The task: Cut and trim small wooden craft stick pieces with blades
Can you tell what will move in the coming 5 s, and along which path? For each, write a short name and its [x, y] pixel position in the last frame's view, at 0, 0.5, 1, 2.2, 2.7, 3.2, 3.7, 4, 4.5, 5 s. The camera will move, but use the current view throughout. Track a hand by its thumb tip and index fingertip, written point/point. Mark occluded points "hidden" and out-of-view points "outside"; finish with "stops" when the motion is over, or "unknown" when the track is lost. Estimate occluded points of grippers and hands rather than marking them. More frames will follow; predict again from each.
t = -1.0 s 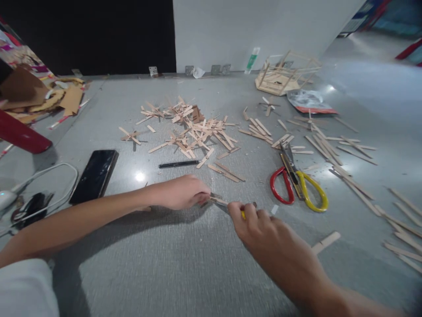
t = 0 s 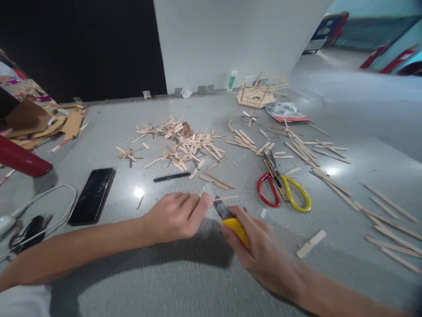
yellow utility knife: [234, 227] [247, 230] [236, 224] [224, 225] [222, 225] [224, 221] [237, 238] [229, 221] [228, 233] [234, 234]
wooden craft stick: [223, 199] [235, 219] [223, 195] [199, 209] [198, 210] [200, 209] [204, 211] [201, 207] [206, 205] [207, 205]
left hand: [204, 202]/[206, 200] [207, 227]/[218, 227] [199, 206]/[213, 201] [189, 204]/[180, 212] [193, 207]/[179, 214] [196, 209]/[183, 216] [198, 209]/[182, 214] [195, 207]/[181, 214] [200, 207]/[191, 214] [201, 209]/[189, 217]
right hand: [224, 224]/[224, 223] [237, 217]/[229, 224] [229, 216]/[227, 221] [231, 231]/[208, 213] [233, 229]/[209, 215] [234, 228]/[207, 213] [226, 237]/[205, 214] [234, 226]/[209, 207] [228, 234]/[208, 209] [222, 230]/[212, 219]

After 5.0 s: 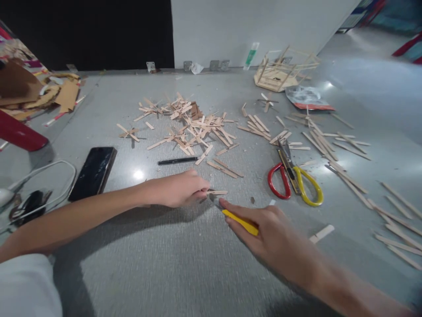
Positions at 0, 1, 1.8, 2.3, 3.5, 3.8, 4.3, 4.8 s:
yellow utility knife: [241, 222] [240, 219] [243, 224] hidden [250, 210] [240, 216] [240, 218] [239, 223]
wooden craft stick: [215, 192] [215, 193] [213, 195] [211, 191] [210, 195] [209, 195] [209, 197] [209, 202]
left hand: [207, 195]/[194, 202] [207, 198]/[194, 204] [206, 193]/[192, 199] [198, 186]/[191, 192] [202, 193]/[189, 197] [207, 195]/[188, 196] [200, 194]/[188, 198] [202, 195]/[186, 197]

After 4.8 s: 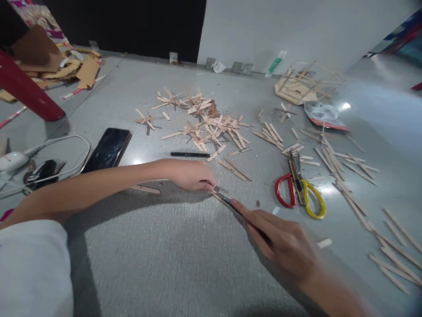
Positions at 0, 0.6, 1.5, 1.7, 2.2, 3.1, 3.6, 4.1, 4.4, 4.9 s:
yellow utility knife: [246, 221] [246, 222] [247, 222] [247, 222] [250, 216] [243, 218] [241, 200] [257, 199] [278, 210] [266, 214]
wooden craft stick: [219, 197] [219, 197] [219, 197] [219, 197] [220, 198] [218, 200] [223, 188] [237, 185] [255, 190] [283, 189]
left hand: [213, 190]/[198, 189] [213, 190]/[198, 189] [213, 191]/[200, 194] [214, 191]/[199, 191] [210, 189]/[199, 191] [211, 189]/[200, 191] [209, 187]/[199, 190] [227, 181]/[212, 189] [239, 186]/[223, 197] [264, 193]/[265, 194]
right hand: [251, 221]/[230, 201] [251, 223]/[231, 203] [250, 222]/[232, 204] [252, 223]/[232, 204] [270, 230]/[231, 204] [252, 216]/[226, 201] [253, 207]/[238, 191] [261, 197]/[252, 190] [279, 205]/[265, 204] [266, 211]/[254, 206]

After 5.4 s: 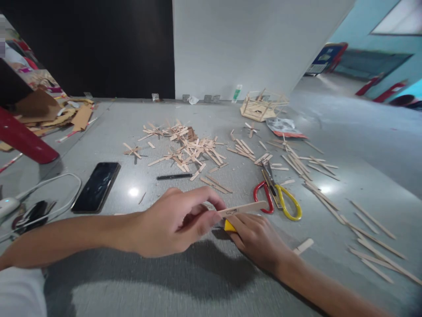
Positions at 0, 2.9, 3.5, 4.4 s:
yellow utility knife: [231, 226] [223, 267] stops
wooden craft stick: [239, 209] [218, 230] [207, 209] [210, 219]
left hand: [223, 219]/[221, 218] [182, 230]/[180, 247] [199, 217]/[200, 213] [211, 230]/[212, 240]
right hand: [233, 225]/[223, 224] [259, 240]/[241, 215] [232, 213]/[226, 219] [237, 220]/[234, 240]

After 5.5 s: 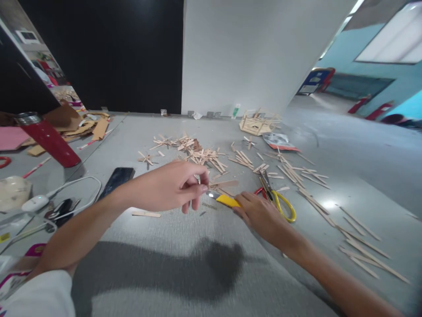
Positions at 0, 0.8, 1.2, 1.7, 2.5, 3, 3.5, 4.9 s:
wooden craft stick: [220, 184] [219, 180] [219, 180] [218, 179] [243, 187] [243, 185] [221, 181] [225, 216]
red and yellow scissors: [270, 194] [267, 195] [273, 185] [276, 182] [250, 184] [256, 191] [250, 192] [242, 190]
left hand: [211, 191]/[203, 197] [209, 188]/[200, 193] [209, 189]/[201, 193] [206, 187]/[199, 191] [240, 190]/[228, 199] [244, 191]/[231, 200] [221, 184]/[219, 192] [221, 215]/[213, 225]
right hand: [234, 207]/[233, 210] [269, 193]/[271, 188] [282, 183]/[283, 181] [296, 174]/[293, 166] [279, 174]/[278, 173] [247, 197]/[257, 176] [254, 195]/[247, 183] [235, 200]/[233, 214]

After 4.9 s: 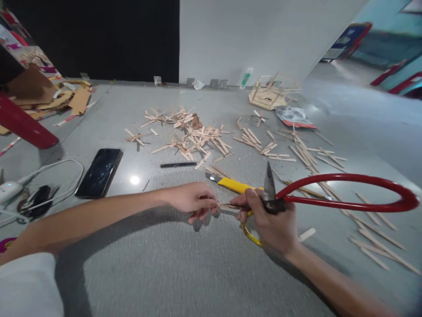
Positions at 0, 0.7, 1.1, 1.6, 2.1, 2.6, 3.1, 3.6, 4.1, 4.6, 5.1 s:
red and yellow scissors: [277, 202] [259, 194] [257, 194] [258, 192] [257, 194] [250, 192] [253, 189] [256, 191] [253, 193] stops
left hand: [221, 204]/[211, 216] [221, 206]/[211, 215] [223, 206]/[209, 216] [222, 208]/[213, 218] [226, 207]/[215, 218] [224, 206]/[212, 218] [224, 208]/[211, 219] [224, 207]/[213, 219] [229, 207]/[215, 218] [222, 205]/[212, 217] [227, 201]/[216, 202]
right hand: [240, 189]/[235, 203] [229, 185]/[226, 202] [230, 184]/[227, 202] [231, 181]/[227, 201] [231, 183]/[227, 204] [224, 185]/[226, 205] [225, 186]/[230, 206] [227, 185]/[229, 206] [223, 190]/[226, 209] [224, 188]/[227, 206] [224, 198]/[225, 206]

